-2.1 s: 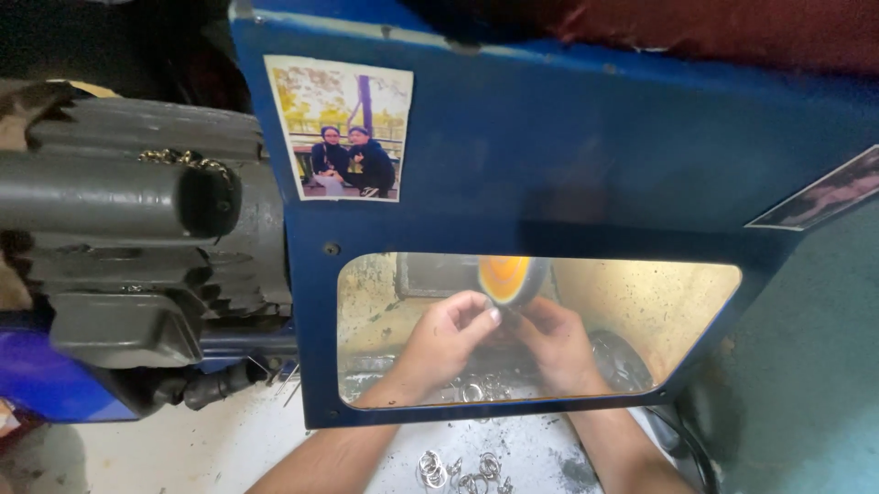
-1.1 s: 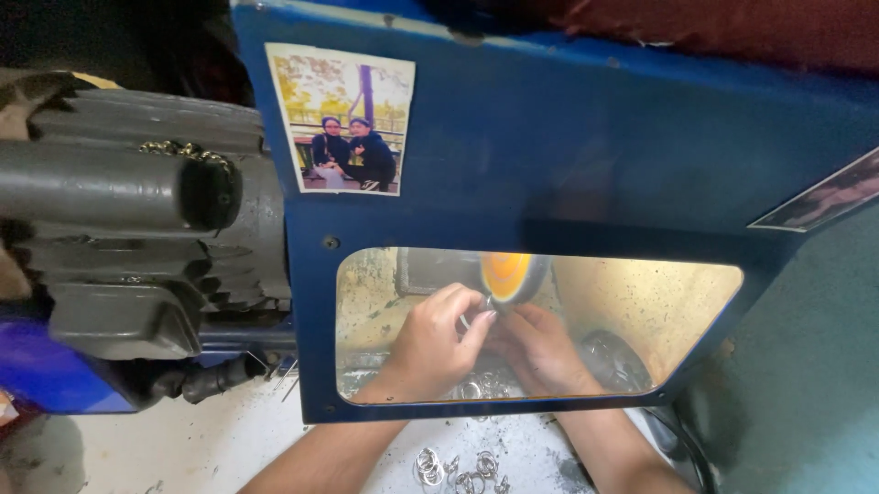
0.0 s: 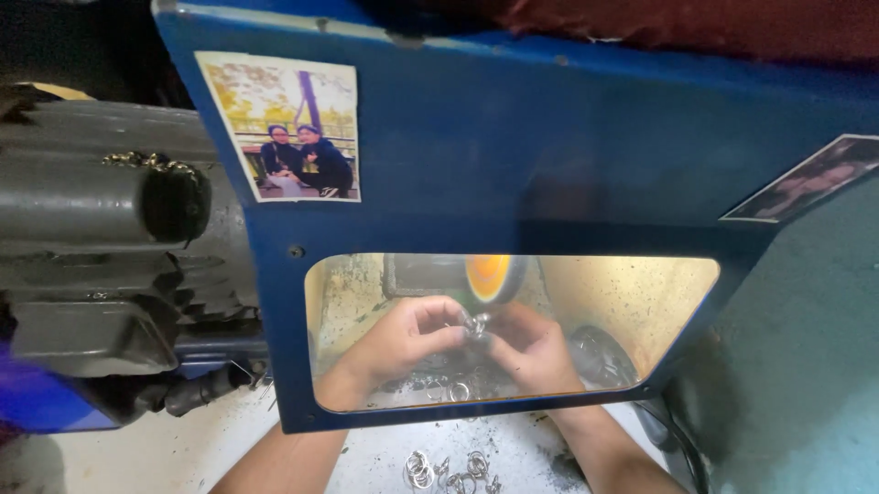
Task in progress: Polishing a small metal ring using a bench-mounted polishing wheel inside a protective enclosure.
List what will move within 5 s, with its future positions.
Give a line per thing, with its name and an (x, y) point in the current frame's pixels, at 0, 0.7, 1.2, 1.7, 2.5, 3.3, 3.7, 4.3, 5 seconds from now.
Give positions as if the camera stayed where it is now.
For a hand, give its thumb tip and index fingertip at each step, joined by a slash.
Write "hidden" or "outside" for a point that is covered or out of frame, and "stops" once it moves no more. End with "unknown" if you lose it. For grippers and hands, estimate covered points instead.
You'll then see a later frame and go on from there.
small silver ring: (477, 327) (480, 321) (479, 306) (490, 324) (483, 321) (485, 307) (490, 312) (492, 318) (493, 321)
left hand: (476, 333)/(476, 331) (472, 325)/(476, 316) (479, 302)/(489, 302) (483, 320)/(492, 324) (472, 313)/(482, 322) (480, 304)/(485, 308) (483, 318)/(486, 317) (485, 319)/(487, 315) (492, 331)/(490, 312)
right hand: (473, 336)/(479, 323) (477, 333)/(477, 318) (481, 312)/(484, 307) (489, 338)/(493, 330) (482, 339)/(486, 317) (482, 306)/(483, 308) (491, 324)/(499, 315) (494, 322)/(498, 314) (494, 335)/(500, 324)

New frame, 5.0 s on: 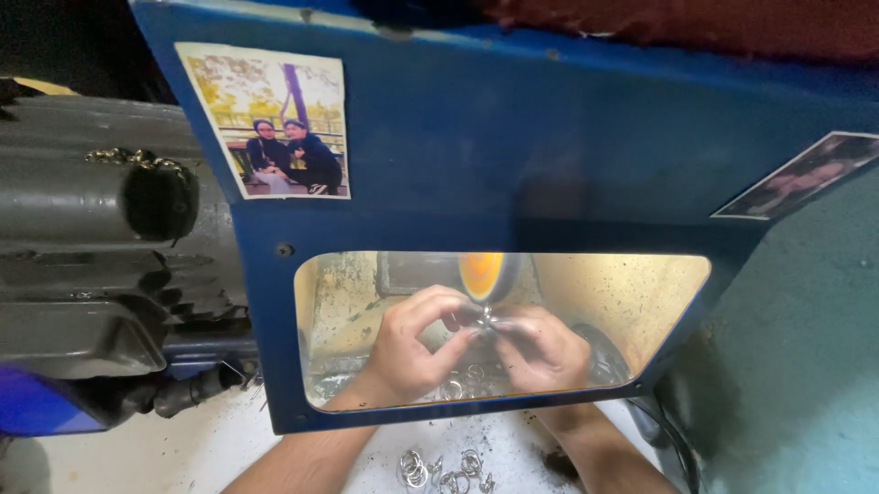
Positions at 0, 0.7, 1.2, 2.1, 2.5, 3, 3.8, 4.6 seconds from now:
left hand: (484, 331)/(482, 313) (473, 324)/(478, 322) (475, 325)/(477, 315) (478, 318)/(474, 313) (479, 317)/(475, 308) (482, 329)/(480, 316) (481, 340)/(485, 332) (481, 311)/(482, 307)
right hand: (486, 335)/(492, 324) (484, 337)/(489, 325) (488, 321)/(488, 318) (485, 317)/(486, 308) (489, 318)/(488, 304) (491, 321)/(497, 318) (491, 345)/(497, 332) (488, 315)/(495, 306)

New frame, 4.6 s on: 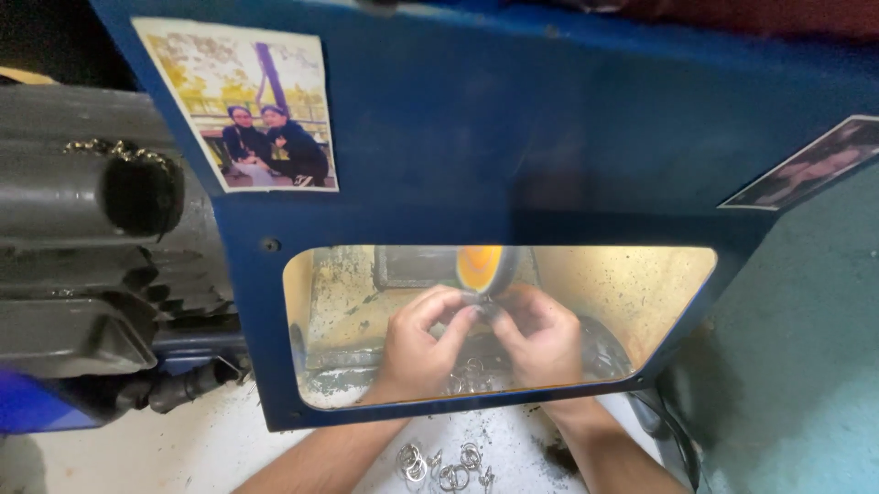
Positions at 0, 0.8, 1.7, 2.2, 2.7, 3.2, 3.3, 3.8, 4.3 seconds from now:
small silver ring: (485, 302) (475, 318) (472, 297) (478, 301) (482, 298) (489, 324) (489, 322) (471, 294) hidden
left hand: (479, 305)/(481, 301) (469, 319)/(462, 316) (466, 299)/(469, 301) (469, 304)/(475, 308) (472, 304)/(474, 299) (478, 323)/(476, 312) (475, 322)/(476, 313) (467, 295)/(465, 300) (436, 273)/(444, 295)
right hand: (487, 308)/(494, 299) (472, 335)/(465, 320) (469, 297)/(457, 294) (481, 307)/(478, 289) (485, 305)/(484, 290) (495, 336)/(496, 325) (495, 330)/(497, 323) (472, 303)/(473, 298) (487, 364)/(475, 359)

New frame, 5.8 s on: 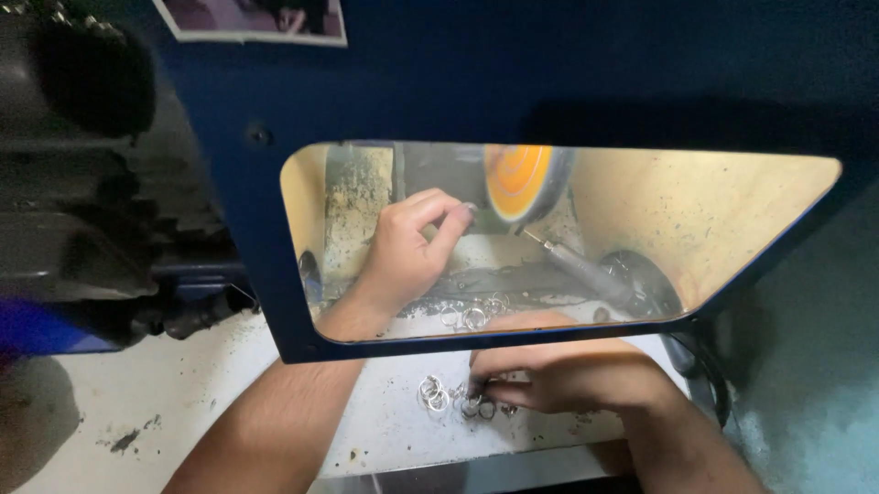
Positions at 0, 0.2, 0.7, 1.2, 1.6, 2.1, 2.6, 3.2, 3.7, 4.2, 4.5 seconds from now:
small silver ring: (474, 397) (482, 320) (502, 242) (507, 233) (503, 228) (506, 231) (500, 224) (502, 236) (501, 226) (505, 249) (507, 243)
left hand: (468, 210)/(473, 226) (481, 224)/(484, 236) (498, 239)/(499, 231) (510, 240)/(502, 228) (504, 232)/(495, 229) (496, 225)/(501, 229) (494, 219)/(499, 222) (505, 245)/(507, 224) (502, 227)/(497, 221) (504, 257)/(500, 238) (505, 245)/(502, 237)
right hand: (481, 391)/(483, 390) (498, 331)/(501, 327) (495, 251)/(495, 255) (515, 232)/(498, 249) (502, 230)/(492, 244) (496, 248)/(497, 246) (493, 230)/(494, 232) (505, 251)/(497, 256) (506, 225)/(499, 237) (503, 251)/(506, 257) (509, 238)/(494, 249)

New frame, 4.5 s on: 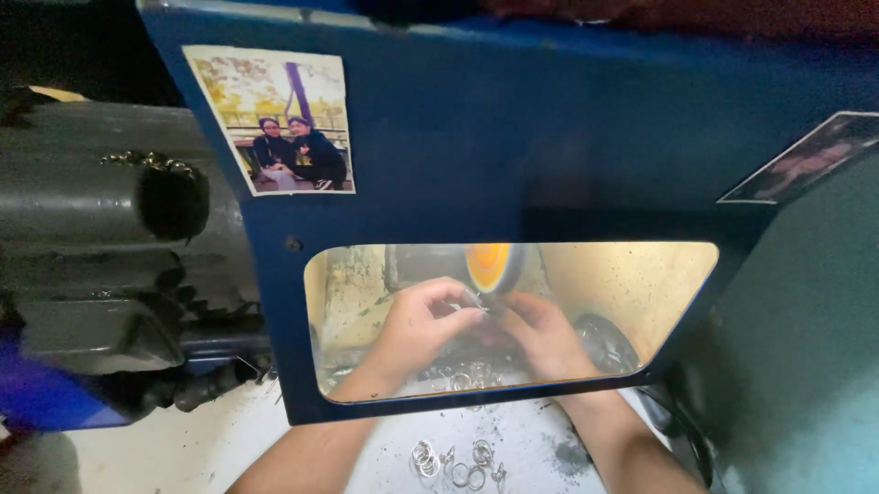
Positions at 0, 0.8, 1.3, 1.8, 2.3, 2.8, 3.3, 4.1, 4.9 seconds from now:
left hand: (483, 312)/(480, 304) (477, 313)/(472, 303) (481, 297)/(481, 297) (491, 328)/(484, 317) (491, 329)/(487, 313) (478, 301)/(483, 301) (471, 291)/(480, 294) (488, 324)/(486, 324) (478, 299)/(482, 303)
right hand: (486, 305)/(475, 315) (481, 313)/(475, 304) (484, 292)/(477, 302) (495, 324)/(493, 315) (490, 316)/(477, 311) (490, 308)/(478, 314) (483, 299)/(477, 305) (484, 328)/(482, 321) (487, 298)/(479, 300)

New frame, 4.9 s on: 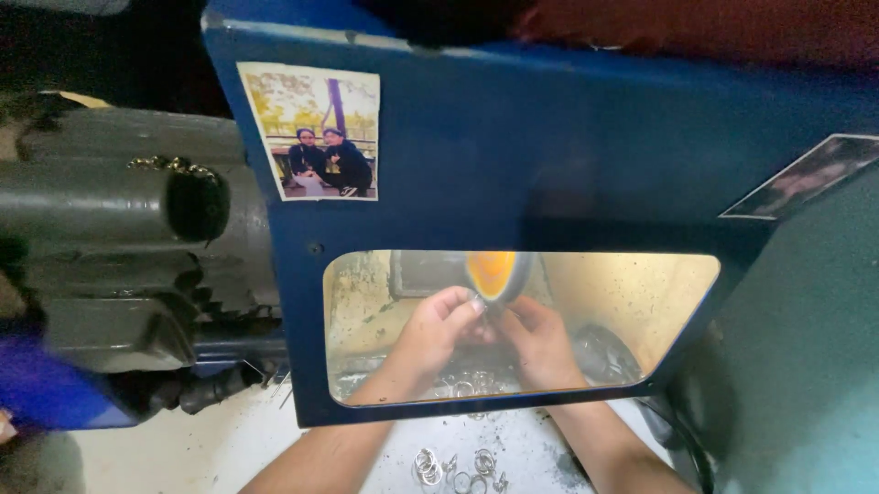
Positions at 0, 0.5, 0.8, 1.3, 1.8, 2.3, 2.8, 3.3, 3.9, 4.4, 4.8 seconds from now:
small silver ring: (486, 306) (493, 310) (488, 307) (490, 314) (489, 312) (493, 313) (491, 310) (496, 323) (485, 311) (488, 329) (493, 315)
left hand: (483, 305)/(486, 309) (490, 311)/(495, 319) (484, 304)/(488, 310) (494, 322)/(490, 319) (488, 318)/(485, 313) (492, 314)/(493, 323) (491, 309)/(495, 315) (503, 337)/(496, 334) (492, 321)/(487, 321) (491, 331)/(487, 339) (490, 323)/(487, 319)
right hand: (492, 304)/(483, 305) (490, 323)/(487, 316) (489, 305)/(479, 302) (487, 314)/(477, 312) (487, 318)/(484, 308) (490, 326)/(486, 320) (494, 311)/(487, 317) (492, 323)/(489, 331) (488, 312)/(481, 314) (485, 332)/(485, 309) (492, 321)/(497, 310)

